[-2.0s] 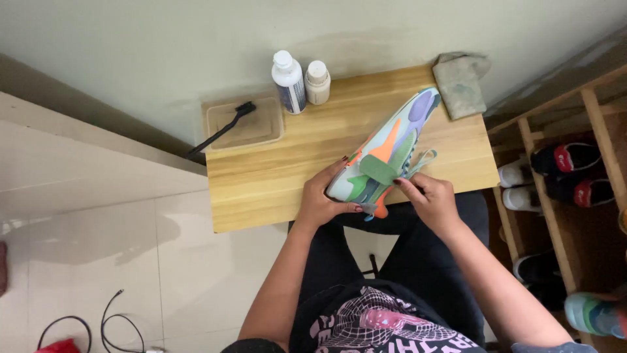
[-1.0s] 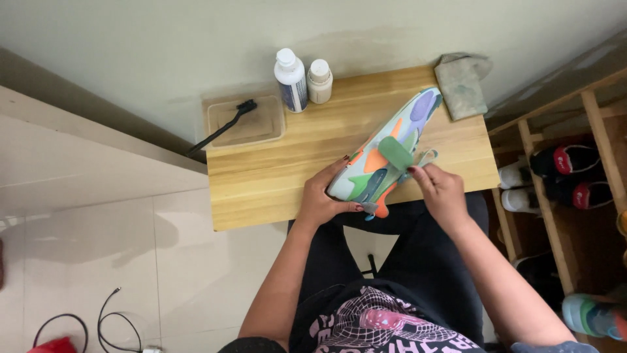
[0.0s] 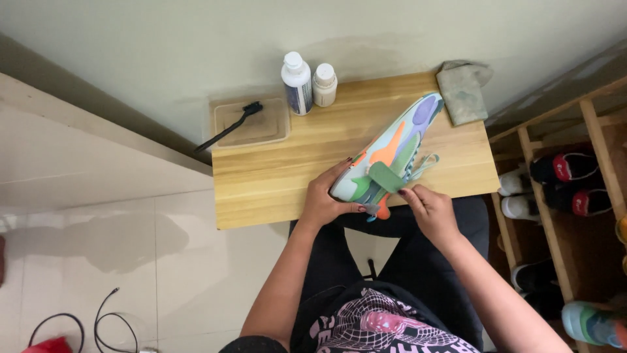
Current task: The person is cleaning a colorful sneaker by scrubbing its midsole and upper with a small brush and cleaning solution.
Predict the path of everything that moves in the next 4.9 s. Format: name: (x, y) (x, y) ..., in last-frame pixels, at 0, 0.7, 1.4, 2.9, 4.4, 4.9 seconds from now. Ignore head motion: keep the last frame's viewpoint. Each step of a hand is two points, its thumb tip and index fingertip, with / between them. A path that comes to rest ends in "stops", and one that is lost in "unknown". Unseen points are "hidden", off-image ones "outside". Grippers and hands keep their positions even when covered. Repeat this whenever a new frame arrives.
green scrub brush: (395, 184) (397, 177) (414, 166) (416, 168) (303, 127) (265, 132)
right hand: (403, 189)/(413, 206) (404, 181)/(412, 194) (423, 172)/(428, 186) (422, 175)/(427, 190) (329, 132)/(319, 123) (280, 127)/(274, 127)

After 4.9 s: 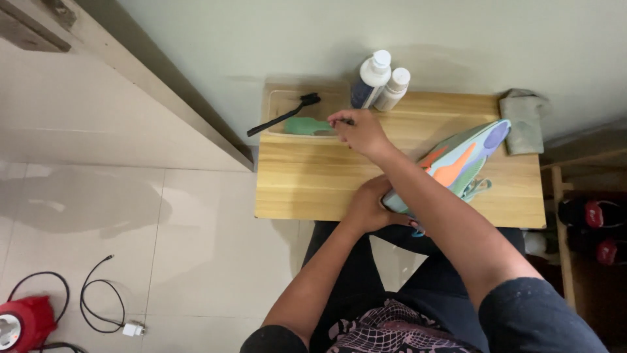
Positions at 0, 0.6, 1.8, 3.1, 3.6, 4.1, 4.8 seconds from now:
colorful sneaker: (450, 170) (453, 172) (443, 183) (449, 165) stops
green scrub brush: (319, 126) (328, 123) (389, 125) (454, 202) (458, 204) (452, 216) (469, 208)
left hand: (416, 219)/(412, 173) (416, 225)/(410, 175) (418, 226)/(410, 172) (416, 218)/(400, 168) stops
right hand: (337, 124)/(329, 123) (345, 116)/(338, 115) (425, 130)/(418, 123) (467, 225)/(462, 213) (475, 227)/(466, 218) (471, 236)/(460, 229) (482, 229)/(473, 218)

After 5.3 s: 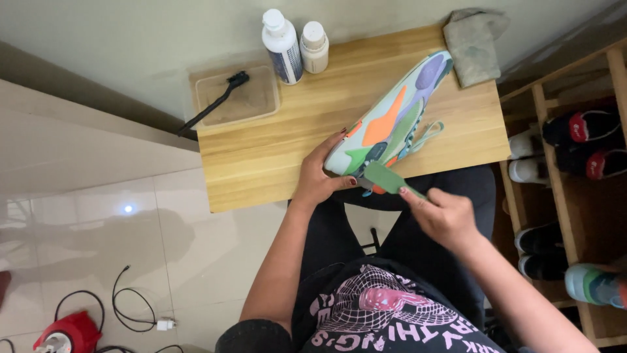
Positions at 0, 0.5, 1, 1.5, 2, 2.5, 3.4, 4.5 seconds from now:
green scrub brush: (396, 184) (411, 173) (417, 162) (415, 142) (430, 131) (413, 142) (421, 128) (415, 132)
left hand: (362, 185)/(343, 132) (362, 184)/(343, 133) (361, 183)/(342, 133) (354, 179)/(337, 136) (348, 181)/(337, 145) stops
right hand: (416, 199)/(404, 194) (431, 195)/(418, 186) (435, 185)/(425, 175) (423, 167)/(420, 156) (434, 157)/(433, 143) (424, 167)/(421, 162) (432, 153)/(429, 149) (426, 164)/(421, 155)

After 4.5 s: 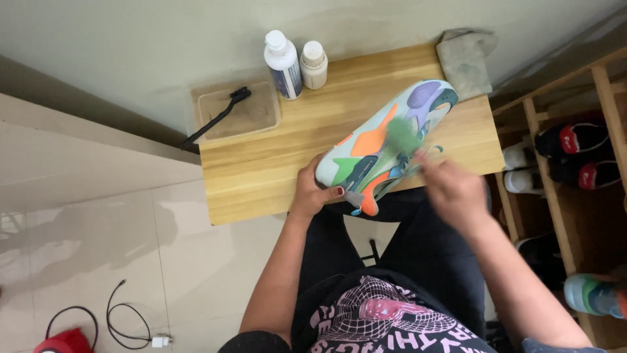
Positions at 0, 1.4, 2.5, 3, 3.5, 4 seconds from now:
green scrub brush: (412, 145) (418, 154) (412, 166) (433, 147) (424, 149) (418, 146)
right hand: (423, 175)/(419, 167) (431, 179)/(425, 174) (417, 193)/(417, 183) (438, 173)/(441, 170) (431, 174)/(434, 170) (422, 171)/(423, 163)

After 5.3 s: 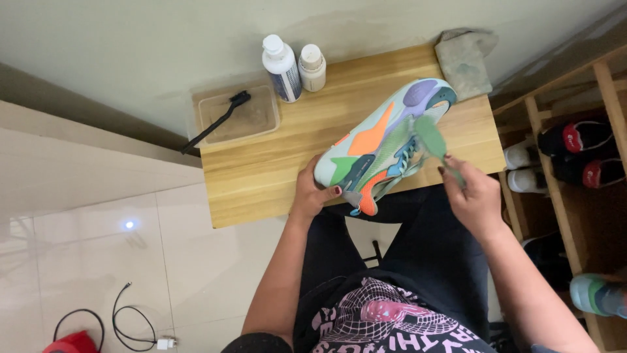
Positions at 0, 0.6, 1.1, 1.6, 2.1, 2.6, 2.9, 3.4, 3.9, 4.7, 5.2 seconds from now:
green scrub brush: (437, 147) (434, 143) (412, 164) (420, 151) (410, 152) (282, 106) (258, 94) (265, 104) (264, 110) (280, 110) (429, 157)
right hand: (443, 171)/(444, 165) (441, 167)/(442, 161) (419, 189)/(419, 182) (426, 178)/(426, 174) (419, 174)/(416, 162) (302, 122)/(305, 119) (274, 104)/(284, 115) (276, 112)/(288, 119) (274, 111)/(289, 121) (301, 121)/(290, 112) (437, 180)/(437, 164)

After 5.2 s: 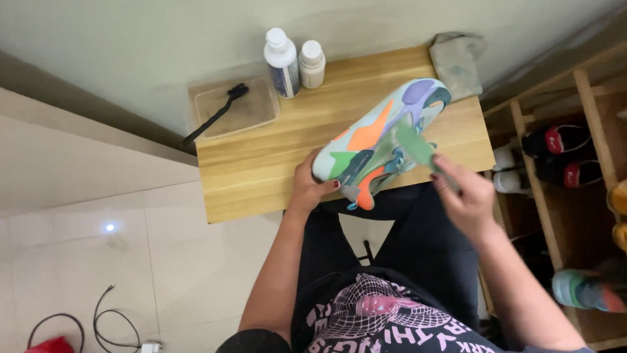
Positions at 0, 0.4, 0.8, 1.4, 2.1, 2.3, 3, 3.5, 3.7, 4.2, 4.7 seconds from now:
green scrub brush: (424, 154) (419, 145) (425, 141) (435, 135) (441, 129) (424, 142) (454, 119) (439, 125) (451, 119) (442, 125) (434, 131)
right hand: (432, 176)/(432, 161) (433, 167)/(430, 155) (427, 166)/(427, 152) (440, 161)/(441, 144) (443, 155)/(445, 141) (422, 171)/(426, 159) (451, 146)/(454, 135) (433, 154)/(438, 140) (446, 147)/(450, 135) (437, 155)/(440, 141) (430, 157)/(433, 143)

